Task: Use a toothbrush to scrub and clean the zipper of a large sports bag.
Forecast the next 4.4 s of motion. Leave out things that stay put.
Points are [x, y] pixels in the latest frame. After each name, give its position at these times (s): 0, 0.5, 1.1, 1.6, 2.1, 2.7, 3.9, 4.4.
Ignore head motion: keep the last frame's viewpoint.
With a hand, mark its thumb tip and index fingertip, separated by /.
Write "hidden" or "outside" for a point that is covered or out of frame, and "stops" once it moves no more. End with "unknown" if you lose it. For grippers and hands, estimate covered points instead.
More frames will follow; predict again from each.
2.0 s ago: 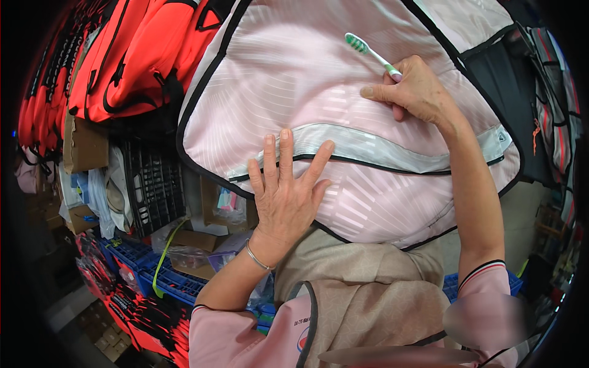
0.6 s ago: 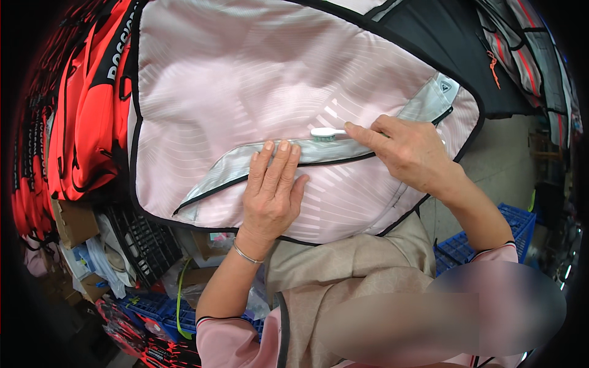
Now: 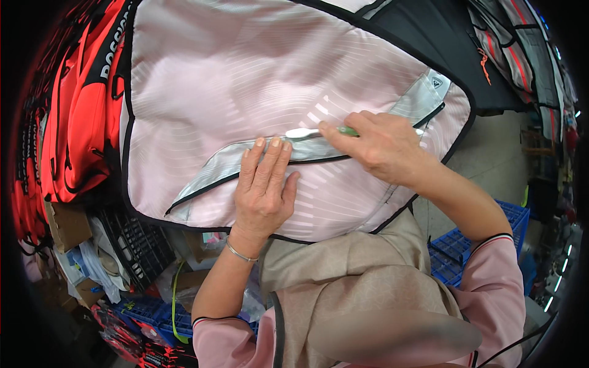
green and white toothbrush: [346, 132] [356, 131] [323, 134] [296, 140] [294, 133] [275, 131] [248, 138] [339, 118]
large pink sports bag: [283, 118] [281, 119] [268, 123] [263, 122] [259, 122] [258, 122] [252, 129] [261, 124]
left hand: [290, 174]/[289, 144] [287, 179]/[288, 146] [290, 184]/[285, 151] [294, 183]/[287, 153] [293, 184]/[288, 154] [280, 181]/[272, 156] [285, 183]/[273, 156] [277, 182]/[258, 146]
right hand: [353, 143]/[324, 126] [362, 142]/[337, 126] [327, 149]/[301, 130] [297, 158]/[276, 139] [301, 151]/[275, 132] [282, 150]/[254, 131] [257, 156]/[242, 142] [348, 130]/[317, 116]

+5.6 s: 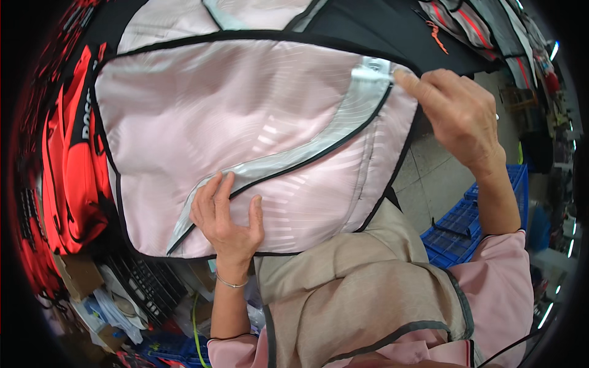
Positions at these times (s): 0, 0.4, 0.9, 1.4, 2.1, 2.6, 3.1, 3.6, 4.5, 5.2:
green and white toothbrush: [419, 85] [398, 91] [445, 41] [349, 56] hidden [448, 32] [409, 49] [409, 70] [406, 85] [402, 94]
large pink sports bag: [253, 147] [257, 146] [237, 145] [231, 162] [158, 63] outside [308, 106] [294, 111] [296, 120] [296, 105]
left hand: [255, 200]/[231, 172] [351, 167]/[337, 129] [331, 169]/[318, 134] [230, 231]/[213, 217] [187, 210]/[167, 199] [118, 104]/[112, 93] [216, 181]/[222, 166] [292, 191]/[277, 149] [252, 102]/[257, 109] [301, 9]/outside
right hand: [421, 95]/[401, 77] [397, 97]/[388, 86] [446, 42]/[442, 36] [333, 70]/[334, 43] outside outside [392, 52]/[384, 45] [389, 79]/[393, 82] [385, 88]/[387, 95] [384, 97]/[390, 102]

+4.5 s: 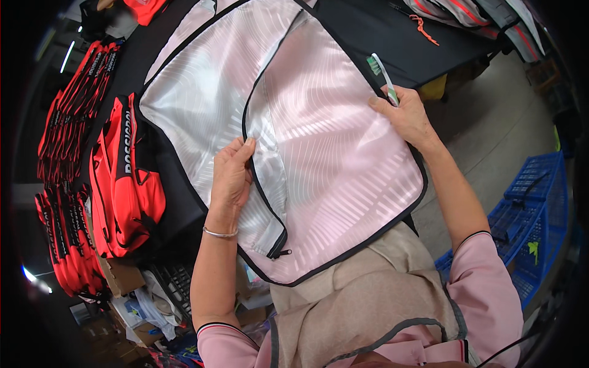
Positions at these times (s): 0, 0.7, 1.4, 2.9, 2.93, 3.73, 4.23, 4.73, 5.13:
green and white toothbrush: [391, 92] [391, 102] [359, 58] [348, 34] [344, 30] [280, 51] [282, 43] [278, 39] [269, 44]
large pink sports bag: [287, 147] [287, 133] [283, 121] [280, 122] [280, 121] [277, 122] [281, 122] [278, 122] [275, 123]
left hand: [249, 137]/[255, 142] [277, 44]/[268, 19] [285, 57]/[264, 32] [271, 52]/[279, 58] [270, 52]/[279, 58] [266, 55]/[273, 61] [282, 83]/[263, 79] [267, 82]/[265, 79] [257, 77]/[263, 74]
right hand: [369, 101]/[375, 106] [371, 109]/[381, 112] [339, 61]/[350, 57] [322, 44]/[331, 40] [318, 41]/[326, 35] [285, 51]/[278, 48] [287, 49]/[283, 42] [282, 47]/[280, 41] [268, 57]/[266, 48]

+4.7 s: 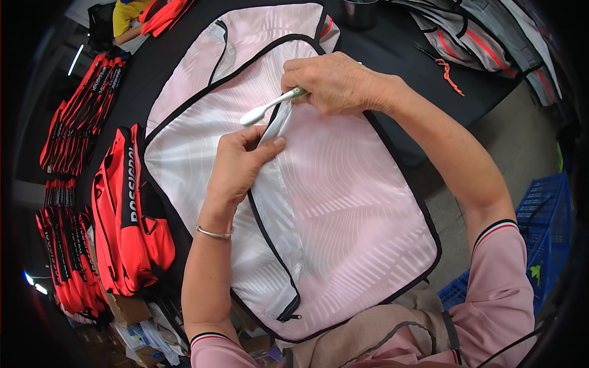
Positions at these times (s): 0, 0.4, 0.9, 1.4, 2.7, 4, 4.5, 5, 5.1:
green and white toothbrush: [296, 92] [287, 100] [277, 105] [285, 94] [282, 113] [289, 93] outside outside outside
large pink sports bag: [294, 189] [292, 191] [288, 193] [285, 192] [287, 193] [289, 191] [296, 182] [291, 168] [293, 167]
left hand: [284, 144]/[280, 136] [273, 138]/[278, 132] [269, 134]/[281, 137] [271, 133]/[283, 140] [283, 156]/[287, 137] [271, 138]/[281, 134] [269, 143]/[277, 139] stops
right hand: [301, 102]/[298, 94] [285, 115]/[283, 104] [279, 122]/[284, 109] [283, 113]/[278, 96] [287, 132]/[290, 121] [291, 118]/[289, 100] [377, 5]/outside outside [374, 0]/outside

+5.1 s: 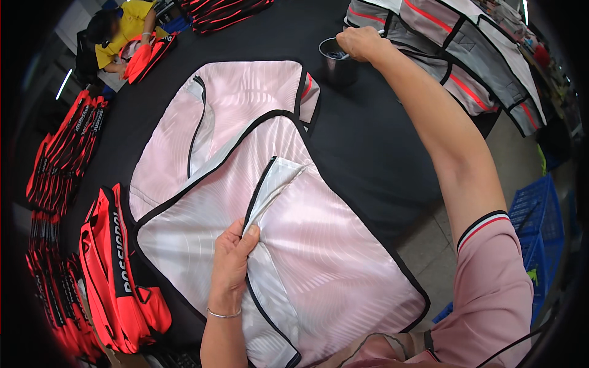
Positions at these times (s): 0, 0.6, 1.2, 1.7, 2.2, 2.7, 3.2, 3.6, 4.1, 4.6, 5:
green and white toothbrush: [355, 46] [363, 44] [361, 62] [308, 232] [311, 221] [316, 210] [312, 229] [318, 203] [316, 218] [306, 204] [318, 242]
large pink sports bag: [280, 247] [283, 250] [279, 254] [273, 265] stops
left hand: [258, 226]/[263, 220] [259, 220]/[265, 216] [260, 215]/[268, 212] [265, 218]/[274, 211] [266, 218]/[276, 211] [266, 219]/[273, 209] [264, 219]/[273, 210] [263, 219]/[273, 210] [262, 224]/[275, 213] [267, 228]/[272, 212] [264, 228]/[267, 208]
right hand: [354, 49]/[348, 45] [367, 52]/[364, 51] [364, 70]/[354, 57] [325, 240]/[287, 221] [322, 227]/[288, 208] [322, 218]/[298, 198] [319, 231]/[293, 212] [321, 215]/[300, 196] [322, 224]/[298, 203] [311, 212]/[291, 189] [328, 249]/[286, 237]

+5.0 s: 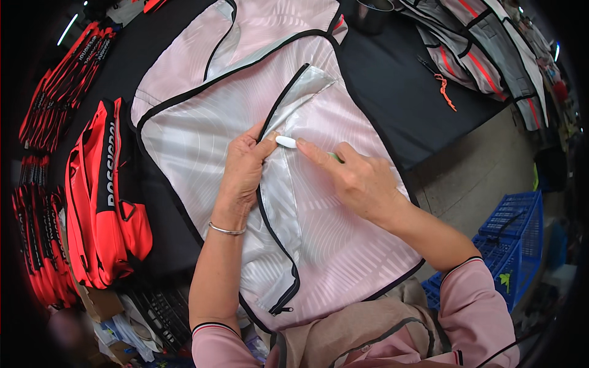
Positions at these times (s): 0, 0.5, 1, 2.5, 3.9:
green and white toothbrush: [332, 156] [330, 155] [331, 158] [310, 72] [292, 78]
large pink sports bag: [280, 180] [280, 179] [280, 180] [294, 177] [291, 177]
left hand: [278, 134]/[283, 119] [284, 144]/[287, 129] [282, 149]/[283, 132] [281, 111]/[281, 99] [272, 107]/[278, 113]
right hand: [339, 169]/[301, 144] [334, 162]/[302, 137] [334, 162]/[306, 138] [318, 88]/[307, 67] [303, 95]/[287, 77]

